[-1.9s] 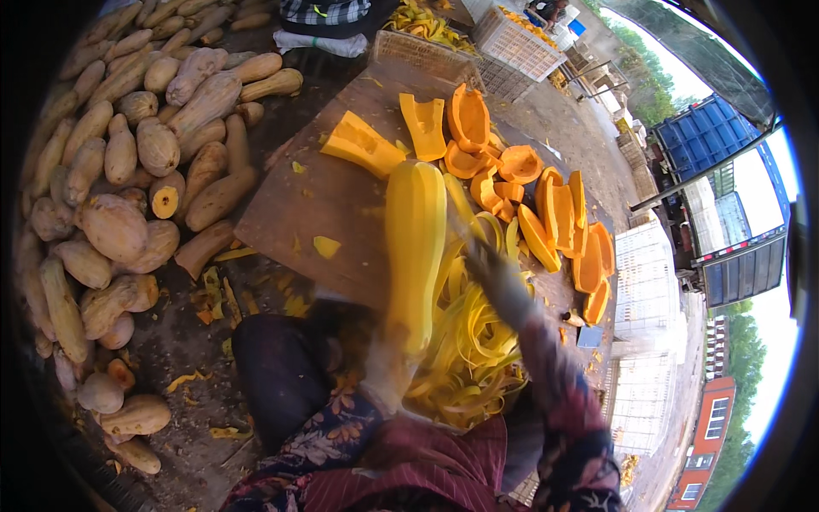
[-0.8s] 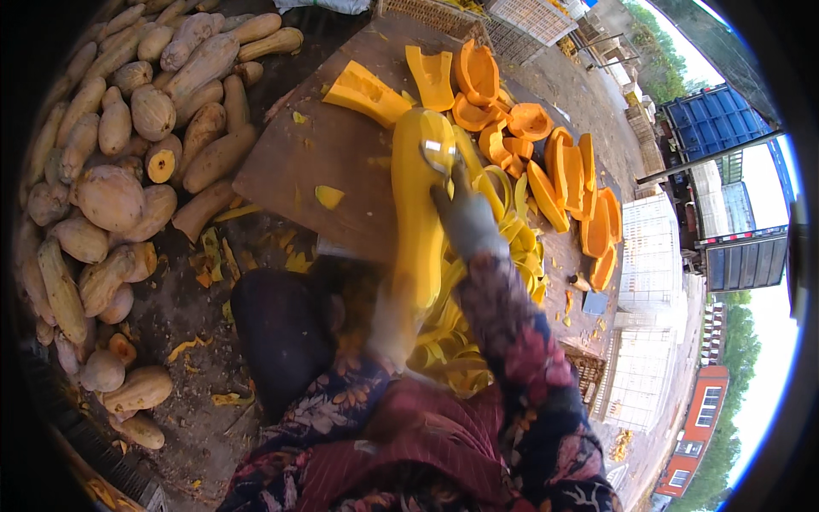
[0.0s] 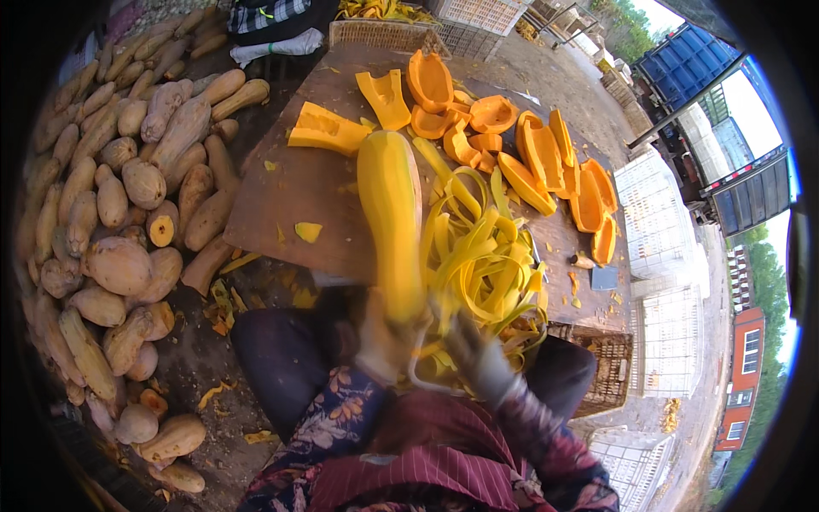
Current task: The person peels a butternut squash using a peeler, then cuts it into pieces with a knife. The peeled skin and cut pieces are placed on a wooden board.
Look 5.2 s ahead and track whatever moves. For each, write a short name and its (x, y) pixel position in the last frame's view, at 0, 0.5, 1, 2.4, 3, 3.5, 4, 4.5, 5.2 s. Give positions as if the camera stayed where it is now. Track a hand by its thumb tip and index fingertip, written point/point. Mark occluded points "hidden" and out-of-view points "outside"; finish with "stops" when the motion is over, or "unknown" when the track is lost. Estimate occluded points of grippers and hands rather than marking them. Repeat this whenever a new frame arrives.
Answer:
metal Y-peeler: (433, 315) (415, 207) (411, 146) (422, 231) (425, 376) (417, 260) (422, 341) (399, 140) (408, 141)
left hand: (371, 291)/(410, 288) (371, 289)/(411, 284) (377, 293)/(408, 292) (375, 295)/(406, 288) (389, 299)/(412, 291) (385, 298)/(402, 290) (388, 292)/(412, 290) (426, 314)/(407, 294) (425, 307)/(406, 287)
right hand: (443, 332)/(444, 304) (423, 241)/(427, 220) (421, 171)/(424, 160) (436, 261)/(442, 233) (440, 379)/(436, 348) (423, 279)/(430, 251) (423, 373)/(426, 345) (404, 163)/(417, 146) (416, 180)/(432, 154)

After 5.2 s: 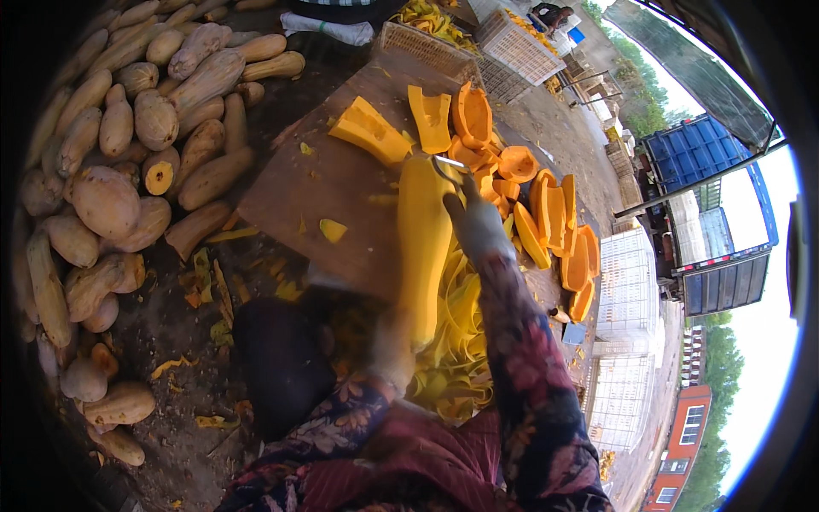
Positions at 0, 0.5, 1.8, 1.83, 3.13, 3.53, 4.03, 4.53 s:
long peeled butternut squash: (422, 250) (430, 247) (436, 257) (435, 255) (428, 232) (428, 232) (404, 217) (403, 213)
metal Y-peeler: (450, 170) (434, 370) (451, 241) (443, 263) (487, 316) (460, 384) (488, 319) (453, 234)
pile of squash peel strips: (458, 330) (458, 330) (458, 330) (458, 330) (506, 334) (484, 374) (472, 360) (472, 360)
left hand: (422, 329)/(408, 306) (418, 312)/(400, 299) (417, 321)/(400, 301) (418, 321)/(399, 301) (477, 330)/(474, 289) (444, 345)/(448, 299) (426, 192)/(401, 185) (438, 186)/(402, 189)
right hand: (449, 210)/(466, 188) (444, 395)/(447, 367) (438, 270)/(462, 241) (432, 295)/(453, 263) (474, 336)/(487, 320) (458, 410)/(471, 388) (479, 347)/(501, 321) (468, 270)/(469, 238)

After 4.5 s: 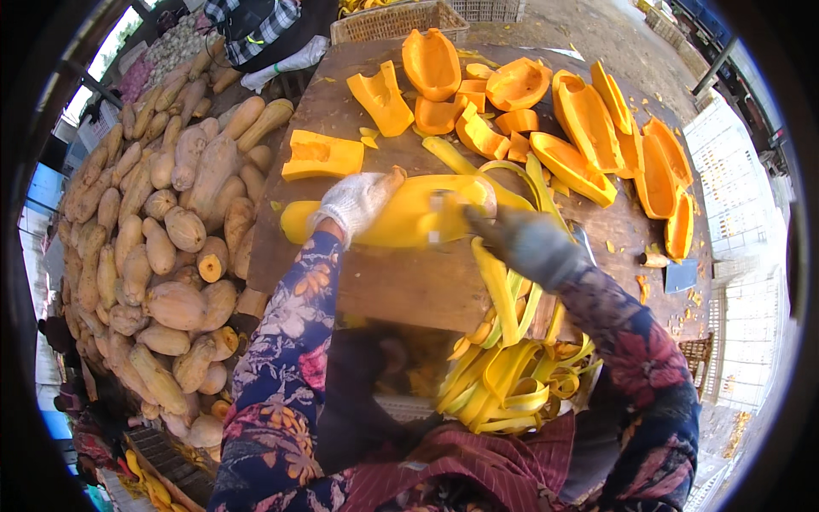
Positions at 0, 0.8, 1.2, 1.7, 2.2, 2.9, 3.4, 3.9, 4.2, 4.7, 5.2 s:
long peeled butternut squash: (394, 214) (399, 226) (398, 241) (398, 246) (401, 257) (394, 281) (392, 285) (390, 293) (380, 296) (405, 272) (411, 279)
metal Y-peeler: (453, 215) (478, 219) (475, 249) (523, 270) (532, 277) (538, 306) (539, 320) (530, 327) (493, 308) (511, 306) (515, 334)
left hand: (403, 173)/(385, 189) (393, 210)/(388, 194) (394, 237)/(390, 204) (394, 246)/(388, 208) (389, 266)/(379, 224) (390, 309)/(371, 260) (367, 262)/(364, 236) (367, 281)/(360, 243) (304, 234)/(292, 225) (331, 202)/(325, 194) (362, 223)/(356, 214)
right hand: (490, 250)/(473, 212) (527, 259)/(525, 224) (524, 280)/(524, 241) (533, 290)/(535, 259) (539, 296)/(543, 268) (545, 316)/(544, 298) (552, 329)/(549, 312) (530, 361)/(537, 339) (490, 335)/(476, 331) (488, 327)/(503, 285) (528, 343)/(536, 327)

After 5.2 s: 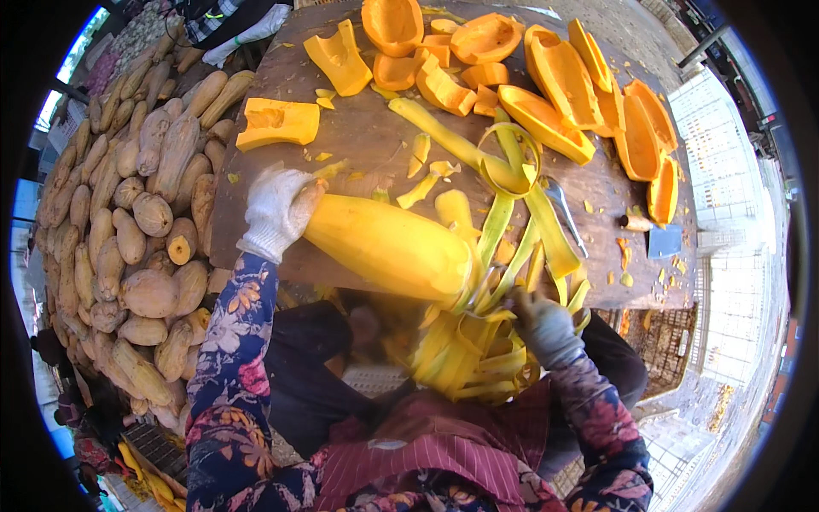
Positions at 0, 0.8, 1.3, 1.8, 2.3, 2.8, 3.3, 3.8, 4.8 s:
long peeled butternut squash: (374, 243) (369, 263) (366, 256) (369, 254) (364, 258) (361, 262) (365, 261) (365, 254) (354, 253)
metal Y-peeler: (488, 298) (333, 229) (452, 277) (495, 317) (472, 299) (437, 265) (488, 325) (465, 301) (455, 266)
left hand: (318, 187)/(312, 179) (302, 215)/(308, 200) (306, 211)/(310, 199) (303, 203)/(309, 196) (298, 210)/(304, 199) (297, 221)/(303, 204) (299, 222)/(305, 204) (300, 209)/(305, 197) (284, 193)/(273, 158)
right hand: (502, 309)/(510, 291) (402, 240)/(389, 223) (484, 299)/(475, 270) (519, 323)/(517, 308) (493, 321)/(492, 299) (465, 285)/(459, 265) (509, 340)/(504, 319) (497, 316)/(500, 306) (491, 282)/(486, 267)

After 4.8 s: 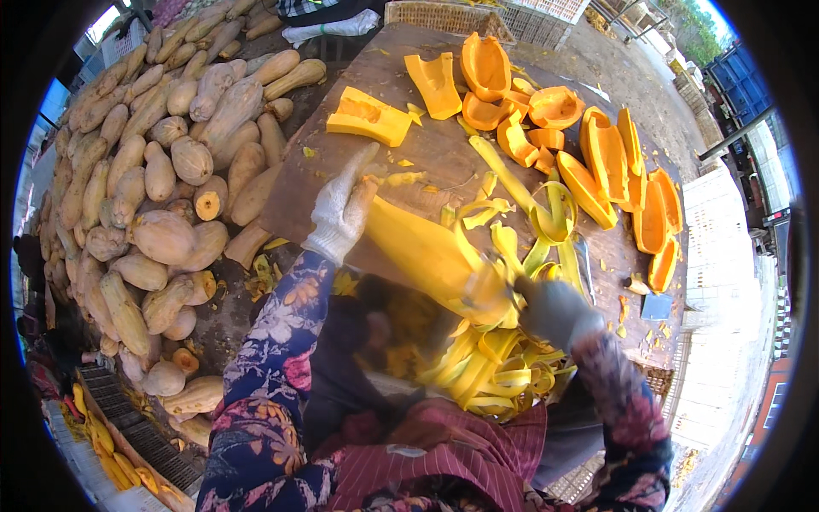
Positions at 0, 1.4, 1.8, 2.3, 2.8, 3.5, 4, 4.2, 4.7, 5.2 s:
long peeled butternut squash: (420, 253) (419, 252) (418, 250) (416, 252) (416, 250) (414, 236) (430, 236) (428, 231) (421, 234) (421, 236)
metal Y-peeler: (491, 289) (516, 312) (510, 307) (519, 324) (524, 308) (600, 276) stops
cleaver with wooden handle: (651, 302) (651, 302) (651, 302) (651, 302) (651, 302) (657, 304) (661, 308) (670, 322) (531, 262) (522, 244)
left hand: (373, 182)/(371, 148) (395, 187)/(388, 178) (391, 188)/(381, 183) (384, 193)/(380, 186) (391, 187)/(380, 185) (389, 177)/(364, 189) (446, 275)/(475, 216) (456, 274)/(481, 208) (469, 270)/(484, 205) (466, 269)/(481, 210)
right hand: (523, 307)/(520, 295) (519, 335)/(523, 320) (517, 331)/(517, 316) (521, 342)/(518, 323) (524, 339)/(527, 322) (612, 281)/(633, 271) (636, 299)/(639, 298) (658, 348)/(666, 336) (508, 330)/(528, 298) (507, 306)/(511, 298)

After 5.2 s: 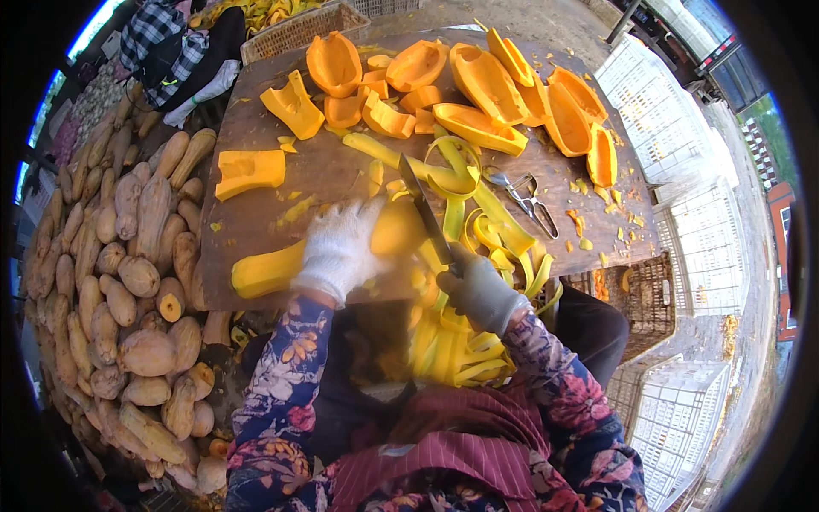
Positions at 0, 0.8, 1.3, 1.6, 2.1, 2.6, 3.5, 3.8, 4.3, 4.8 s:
long peeled butternut squash: (333, 253) (334, 253) (338, 255) (329, 278) (343, 260) (319, 251) (317, 259) (313, 257) (319, 262) (319, 275)
metal Y-peeler: (532, 201) (532, 201) (532, 201) (532, 201) (532, 201) (532, 201) (532, 201) (532, 201) (532, 201) (558, 204)
cleaver with wooden handle: (426, 215) (422, 222) (424, 227) (423, 297) (426, 309) (461, 258) (413, 223) (550, 200) (588, 212) (588, 212)
left hand: (388, 262)/(377, 202) (391, 268)/(377, 201) (337, 260)/(286, 241) (317, 258)/(273, 241) (364, 268)/(341, 208) (354, 258)/(348, 197) (351, 263)/(354, 213) (312, 279)/(282, 228) (299, 279)/(281, 238) (305, 271)/(297, 238)
right hand: (443, 278)/(446, 268) (439, 277)/(439, 265) (438, 276)/(439, 263) (442, 348)/(434, 330) (435, 365)/(426, 341) (464, 325)/(461, 295) (431, 269)/(427, 263) (547, 256)/(557, 231) (538, 219)/(548, 193) (557, 214)/(547, 207)

